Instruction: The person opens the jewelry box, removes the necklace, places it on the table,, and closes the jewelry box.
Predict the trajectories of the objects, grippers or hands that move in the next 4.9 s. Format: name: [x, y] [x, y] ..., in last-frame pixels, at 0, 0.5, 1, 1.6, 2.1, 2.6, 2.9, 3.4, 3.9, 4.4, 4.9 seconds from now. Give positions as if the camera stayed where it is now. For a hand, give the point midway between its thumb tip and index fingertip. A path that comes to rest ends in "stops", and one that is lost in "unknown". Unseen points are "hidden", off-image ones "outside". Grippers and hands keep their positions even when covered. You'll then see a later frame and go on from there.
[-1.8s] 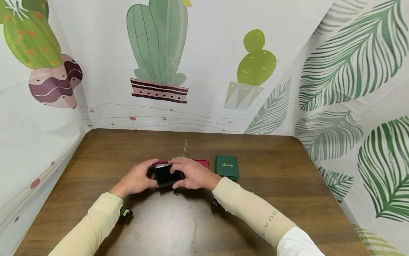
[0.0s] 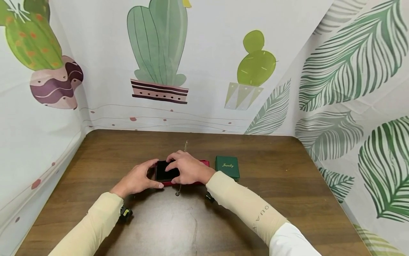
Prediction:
red jewelry box lid: [204, 164] [204, 164] [204, 164] [204, 164] [204, 164] [204, 164] [204, 164] [204, 164] [199, 168] [194, 173] [195, 173]
right hand: [169, 178] [168, 179] [168, 179] [163, 176] [163, 179] [166, 178] [170, 176] [172, 173] [178, 169] [190, 171] [194, 175]

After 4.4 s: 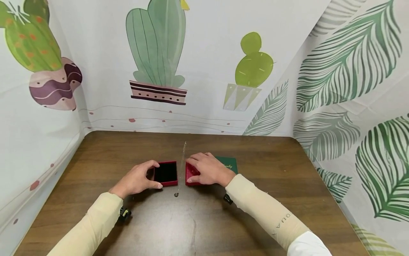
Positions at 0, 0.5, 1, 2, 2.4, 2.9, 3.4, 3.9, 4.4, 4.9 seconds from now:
red jewelry box base: [166, 175] [166, 175] [166, 175] [166, 176] [166, 176] [165, 176] [165, 177] [164, 179] [163, 182] [162, 183]
red jewelry box lid: [193, 173] [194, 173] [194, 173] [192, 172] [190, 171] [185, 170] [178, 171] [170, 171] [163, 174] [163, 173]
right hand: [189, 172] [193, 176] [196, 176] [193, 172] [191, 172] [187, 172] [181, 173] [172, 173] [165, 176] [164, 175]

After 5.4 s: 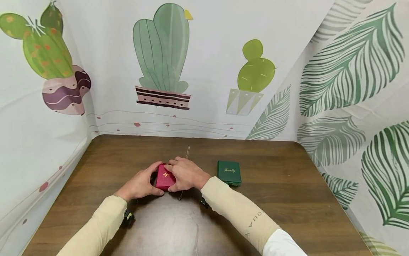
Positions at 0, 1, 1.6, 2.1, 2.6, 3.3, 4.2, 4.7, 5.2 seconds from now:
red jewelry box lid: [166, 176] [167, 175] [169, 176] [171, 177] [175, 181] stops
left hand: [164, 178] [168, 178] [166, 178] [166, 175] [177, 169] [197, 173] [212, 178] [215, 179] [218, 180]
right hand: [168, 179] [169, 180] [167, 181] [176, 178] [183, 177] [198, 177] [229, 175] [235, 174] [233, 174]

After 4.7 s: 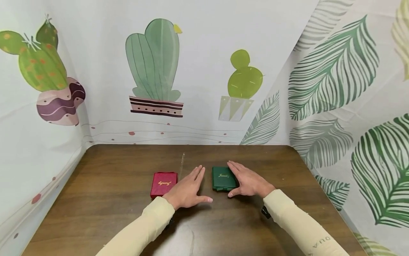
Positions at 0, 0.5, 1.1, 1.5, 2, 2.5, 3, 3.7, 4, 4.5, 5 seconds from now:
green jewelry box base: [223, 189] [223, 189] [223, 189] [223, 189] [224, 185] [223, 185] [222, 185] [220, 185] [220, 186] [215, 186] [208, 179]
left hand: [209, 184] [213, 185] [215, 180] [216, 179] [218, 175] [217, 174] [215, 173] [213, 175] [212, 175] [210, 177] [207, 177]

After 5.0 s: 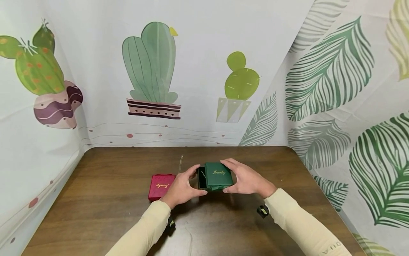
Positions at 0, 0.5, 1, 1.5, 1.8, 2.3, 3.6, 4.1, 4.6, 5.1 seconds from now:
green jewelry box lid: [219, 174] [222, 173] [226, 172] [230, 175] [233, 177] [236, 178] [242, 178] [244, 180] [248, 181] [248, 181]
silver pendant necklace: [204, 175] [205, 179] [206, 179] [206, 180] [206, 182] [206, 182] [206, 184] stops
left hand: [205, 179] [203, 180] [202, 180] [201, 181] [201, 183] [200, 184] stops
right hand: [223, 176] [226, 176] [230, 176] [234, 178] [237, 180] [240, 180] [245, 182] [248, 183] [251, 184] [251, 185]

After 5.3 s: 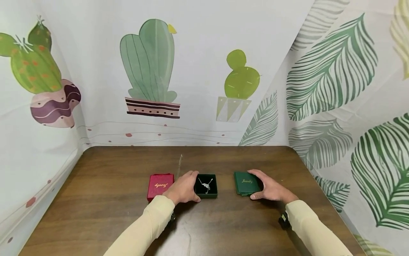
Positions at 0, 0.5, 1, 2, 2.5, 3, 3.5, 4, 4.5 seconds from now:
right hand: [250, 184] [250, 184] [250, 184] [242, 178] [229, 180] [215, 183] [206, 190] stops

